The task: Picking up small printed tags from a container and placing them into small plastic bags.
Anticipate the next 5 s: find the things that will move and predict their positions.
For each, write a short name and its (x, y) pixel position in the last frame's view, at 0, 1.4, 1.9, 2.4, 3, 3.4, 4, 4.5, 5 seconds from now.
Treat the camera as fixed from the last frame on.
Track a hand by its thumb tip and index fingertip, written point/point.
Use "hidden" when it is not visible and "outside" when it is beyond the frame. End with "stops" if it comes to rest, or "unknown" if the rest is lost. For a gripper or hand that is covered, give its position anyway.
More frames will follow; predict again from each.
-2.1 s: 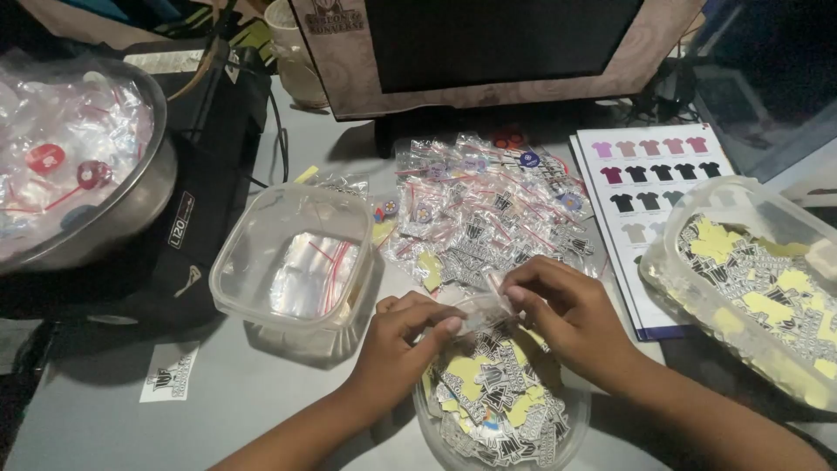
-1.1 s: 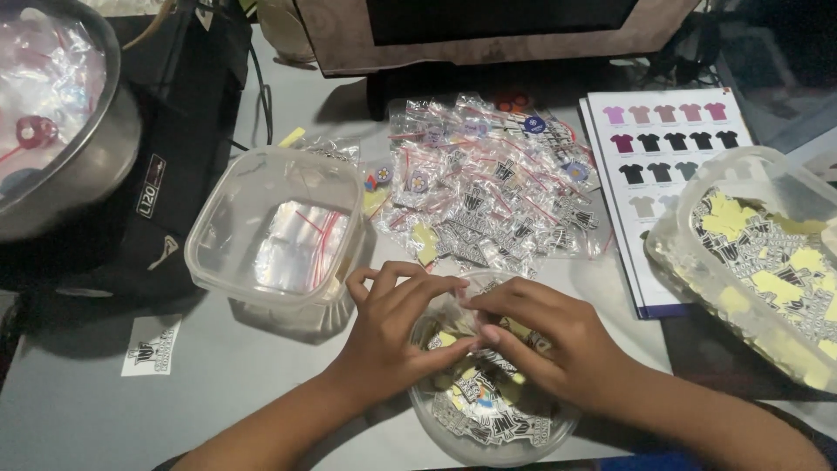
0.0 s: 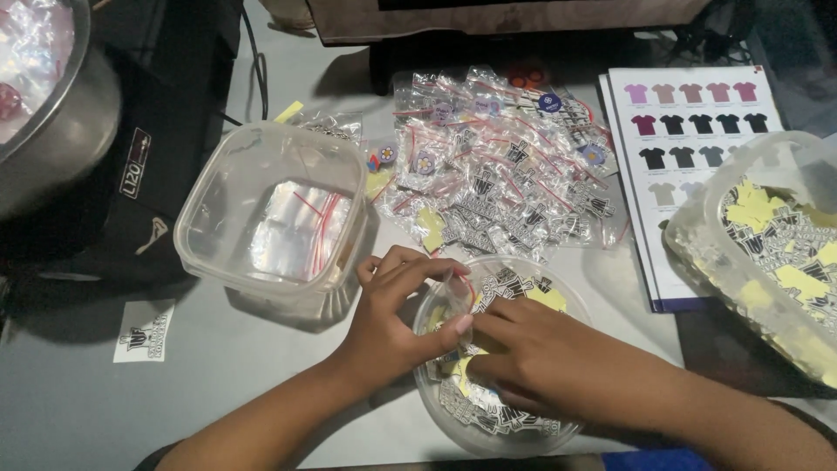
small clear zip bag with red seal: (454, 298) (458, 305) (470, 318) (471, 326) (463, 331) (463, 337) (465, 311) stops
small orange charm: hidden (483, 341) (511, 283) (482, 307) hidden hidden hidden hidden hidden
left hand: (468, 323)/(462, 278) (470, 334)/(465, 279) (482, 354)/(484, 292) (481, 353)/(495, 292) (467, 349)/(488, 308) (469, 355)/(491, 323) (461, 328)/(483, 301) stops
right hand: (494, 379)/(502, 379) (479, 331)/(480, 342) (522, 291)/(515, 286) (521, 308)/(500, 290) (525, 341)/(480, 317) (510, 356)/(469, 338) (486, 387)/(509, 390) (495, 384)/(509, 393) (495, 396)/(511, 397)

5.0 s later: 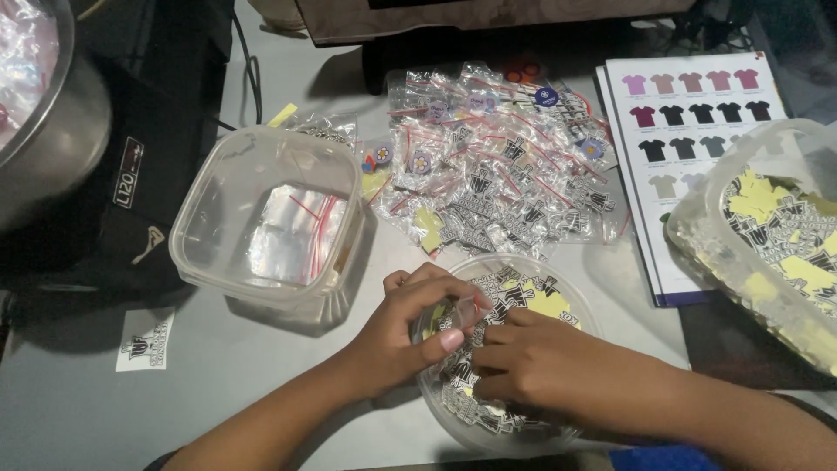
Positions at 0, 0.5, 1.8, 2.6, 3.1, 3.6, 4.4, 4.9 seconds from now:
right hand: (496, 397)/(513, 398) (501, 406)/(512, 405) (499, 334)/(519, 336) (514, 328)/(500, 314) (494, 399)/(521, 404) (495, 405)/(499, 408) (489, 395)/(507, 401) (524, 312)/(516, 310)

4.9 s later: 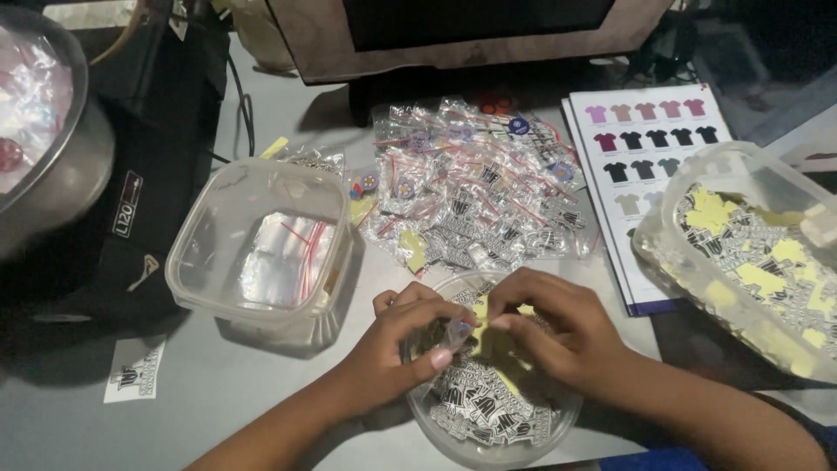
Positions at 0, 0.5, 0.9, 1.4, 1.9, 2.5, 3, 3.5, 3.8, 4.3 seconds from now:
small clear zip bag with red seal: (455, 334) (450, 344) (465, 305) (459, 311) (454, 321) (454, 330) (426, 305) (423, 312) (423, 313) (435, 312)
small orange charm: hidden hidden (460, 310) hidden hidden hidden hidden (409, 315) (406, 315) hidden
small light blue charm: (464, 327) (473, 312) (480, 300) (476, 312) hidden hidden hidden hidden hidden hidden
left hand: (446, 352)/(471, 322) (436, 340)/(466, 339) (456, 337)/(466, 314) (447, 328)/(461, 299) (473, 364)/(456, 288) (471, 362)/(450, 312) (445, 330)/(420, 273) (453, 343)/(428, 277) (452, 341)/(428, 278) (450, 341)/(439, 280)
right hand: (499, 319)/(492, 318) (477, 360)/(454, 331) (495, 294)/(491, 286) (489, 303)/(485, 301) (475, 337)/(477, 321) (466, 363)/(479, 350) (465, 334)/(460, 307) (463, 377)/(455, 349) (455, 385)/(466, 369) (469, 347)/(475, 345)

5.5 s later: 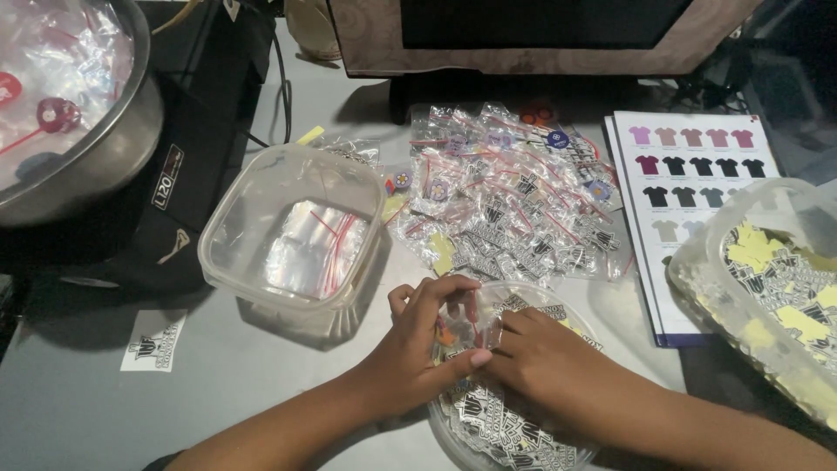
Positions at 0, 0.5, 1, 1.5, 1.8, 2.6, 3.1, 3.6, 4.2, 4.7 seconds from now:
small clear zip bag with red seal: (464, 322) (466, 322) (461, 317) (473, 333) (472, 332) (446, 312) stops
small pale yellow piece: hidden hidden (505, 335) (500, 315) (487, 341) hidden hidden hidden hidden hidden
left hand: (484, 355)/(475, 290) (486, 356)/(471, 286) (482, 347)/(467, 280) (498, 369)/(482, 311) (496, 366)/(481, 306) (456, 338)/(453, 273) stops
right hand: (490, 381)/(478, 370) (469, 356)/(464, 343) (507, 327)/(503, 327) (505, 326)/(511, 313) (511, 327)/(495, 321) (480, 398)/(464, 374) (475, 388)/(475, 385) (468, 380)/(489, 386) (501, 396)/(492, 399) (481, 371)/(460, 358)

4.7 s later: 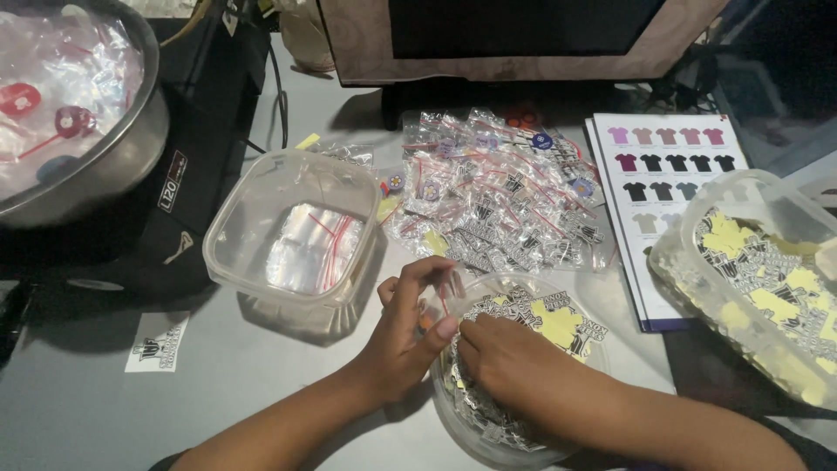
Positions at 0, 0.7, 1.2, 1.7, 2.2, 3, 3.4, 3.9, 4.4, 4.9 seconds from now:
small clear zip bag with red seal: (442, 300) (456, 306) (460, 308) (454, 294) (443, 297) (443, 300) (446, 303) stops
small blue charm: hidden (492, 294) (486, 302) (443, 304) hidden hidden hidden hidden hidden hidden
left hand: (450, 321)/(450, 266) (474, 332)/(457, 275) (481, 336)/(468, 281) (459, 317)/(449, 262) (457, 317)/(449, 271) (459, 322)/(453, 270) (461, 325)/(455, 270) stops
right hand: (475, 359)/(455, 347) (496, 287)/(494, 295) (492, 308)/(503, 276) (510, 321)/(502, 295) (506, 380)/(531, 381) (499, 352)/(477, 321) (518, 379)/(481, 342) (521, 364)/(482, 326) (529, 369)/(491, 339) (507, 406)/(475, 365)

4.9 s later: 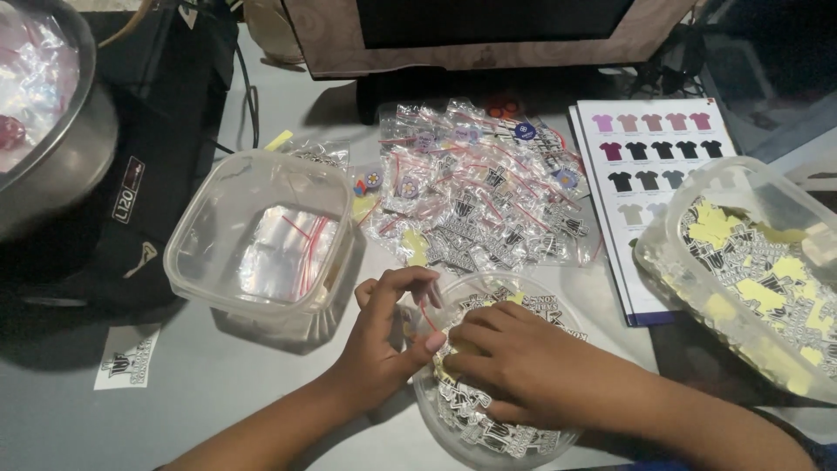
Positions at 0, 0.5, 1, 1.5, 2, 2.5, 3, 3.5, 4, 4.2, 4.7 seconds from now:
small clear zip bag with red seal: (422, 314) (422, 318) (421, 318) (421, 320) (422, 320) (431, 323) (436, 326) (430, 321) (428, 322) (432, 325) (444, 325)
left hand: (441, 338)/(434, 277) (441, 337)/(434, 280) (442, 342)/(435, 283) (443, 341)/(433, 283) (441, 340)/(435, 283) (455, 353)/(443, 291) (456, 358)/(448, 294) (450, 351)/(441, 291) (448, 348)/(441, 289) (456, 356)/(443, 294) (463, 356)/(443, 302)
right hand: (489, 411)/(455, 371) (469, 404)/(440, 385) (465, 363)/(483, 362) (460, 356)/(468, 342) (445, 347)/(465, 351) (512, 298)/(506, 289) (491, 313)/(487, 298) (487, 333)/(491, 330) (482, 343)/(481, 347) (469, 318)/(467, 309) (468, 338)/(461, 327)

